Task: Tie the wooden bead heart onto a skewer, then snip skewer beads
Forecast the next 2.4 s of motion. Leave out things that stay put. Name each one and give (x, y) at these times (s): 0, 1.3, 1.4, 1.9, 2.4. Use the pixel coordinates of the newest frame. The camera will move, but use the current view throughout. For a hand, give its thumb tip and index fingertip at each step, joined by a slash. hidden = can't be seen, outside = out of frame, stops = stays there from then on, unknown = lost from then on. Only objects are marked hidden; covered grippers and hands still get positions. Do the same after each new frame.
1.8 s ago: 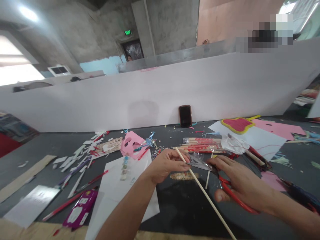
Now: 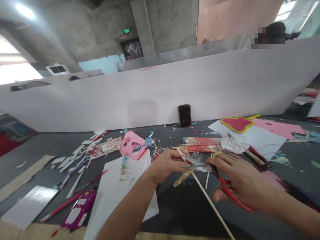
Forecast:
red and yellow handled scissors: (218, 175) (256, 239) stops
long wooden skewer: (203, 189) (194, 157) (194, 156) (201, 148) (204, 110)
wooden bead heart: (182, 178) (176, 158) (174, 158) (176, 155) (179, 130)
left hand: (194, 169)/(192, 164) (176, 137)/(176, 136) (176, 135)/(176, 136) (177, 127)/(180, 129) (156, 125)/(163, 126)
right hand: (212, 196)/(207, 163) (229, 173)/(225, 156) (219, 175)/(219, 154) (212, 163)/(201, 156) (218, 126)/(205, 112)

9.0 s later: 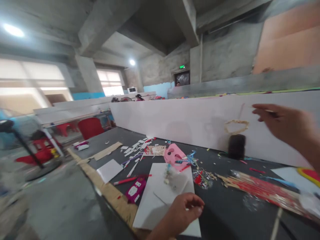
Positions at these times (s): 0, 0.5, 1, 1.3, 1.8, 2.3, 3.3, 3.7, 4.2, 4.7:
long wooden skewer: (258, 108) (277, 144) (269, 166) (256, 173) (225, 158) (225, 152) (237, 172) (245, 159) (260, 158) (276, 137)
wooden bead heart: (237, 127) (252, 161) (257, 196) (249, 197) (226, 179) (226, 172) (246, 186) (246, 186) (251, 188) (256, 146)
left hand: (202, 210)/(204, 206) (212, 176)/(210, 169) (265, 171)/(263, 172) (260, 175)/(255, 181) (229, 162)/(223, 163) (226, 159)/(220, 162) (243, 177)/(237, 181) (250, 162)/(245, 164) (265, 158)/(264, 161) (234, 167)/(232, 166)
right hand: (256, 109)/(253, 107) (278, 146)/(265, 139) (285, 188)/(269, 173) (273, 200)/(255, 183) outside (311, 213)/(292, 203) (250, 165)/(245, 166) (253, 176)/(245, 164) (261, 173)/(251, 163) (280, 142)/(273, 136)

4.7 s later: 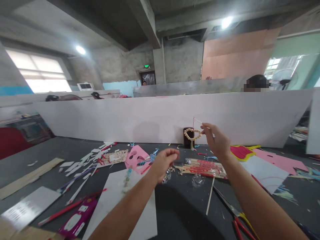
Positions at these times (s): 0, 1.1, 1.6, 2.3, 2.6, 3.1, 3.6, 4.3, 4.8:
long wooden skewer: (203, 125) (199, 121) (213, 129) (234, 153) (222, 146) (207, 135) (196, 122) (178, 118) (177, 116)
wooden bead heart: (193, 134) (187, 129) (198, 141) (215, 162) (203, 157) (187, 147) (183, 136) (171, 130) (169, 124)
left hand: (179, 155)/(179, 154) (183, 141)/(190, 129) (189, 165)/(196, 154) (186, 225)/(178, 196) (190, 181)/(176, 159) (190, 163)/(186, 150) (185, 151)/(185, 147) (174, 144)/(174, 142) (171, 146)/(171, 145)
right hand: (205, 129)/(202, 125) (203, 126)/(200, 123) (222, 139)/(217, 135) (244, 163)/(240, 156) (230, 156)/(227, 150) (214, 143)/(213, 138) (203, 130)/(201, 125) (182, 122)/(181, 120) (181, 120)/(180, 118)

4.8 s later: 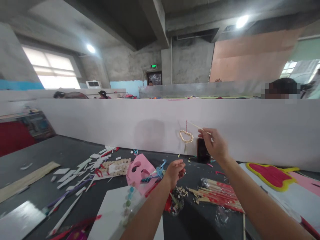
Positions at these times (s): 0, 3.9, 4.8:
long wooden skewer: (198, 127) (195, 97) (231, 142)
wooden bead heart: (186, 137) (187, 114) (211, 160)
left hand: (185, 163)/(184, 161) (180, 235)/(184, 225) (186, 191)/(180, 171)
right hand: (204, 133)/(202, 130) (198, 98)/(196, 100) (238, 145)/(233, 142)

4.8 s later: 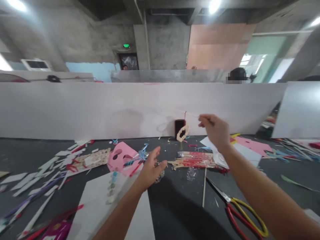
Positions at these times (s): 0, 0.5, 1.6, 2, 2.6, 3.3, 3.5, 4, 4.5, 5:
long wooden skewer: (198, 116) (198, 140) (179, 138) (181, 148) (187, 150) (183, 144) (182, 144) (189, 140) (192, 144) (202, 143)
wooden bead heart: (183, 133) (188, 154) (172, 152) (174, 162) (175, 163) (174, 155) (175, 155) (186, 152) (190, 159) (199, 159)
left hand: (165, 160)/(159, 147) (190, 136)/(192, 133) (172, 136)/(172, 138) (174, 145)/(174, 147) (177, 147)/(178, 148) (175, 140)/(175, 141) (178, 140)/(178, 142) (187, 135)/(186, 139) (190, 140)/(189, 142) (192, 145)/(194, 141)
right hand: (201, 118)/(199, 117) (207, 143)/(201, 141) (198, 157)/(196, 155) (195, 158)/(192, 146) (197, 151)/(192, 149) (193, 149)/(189, 146) (193, 151)/(189, 147) (203, 149)/(197, 146) (208, 153)/(202, 150) (223, 153)/(218, 148)

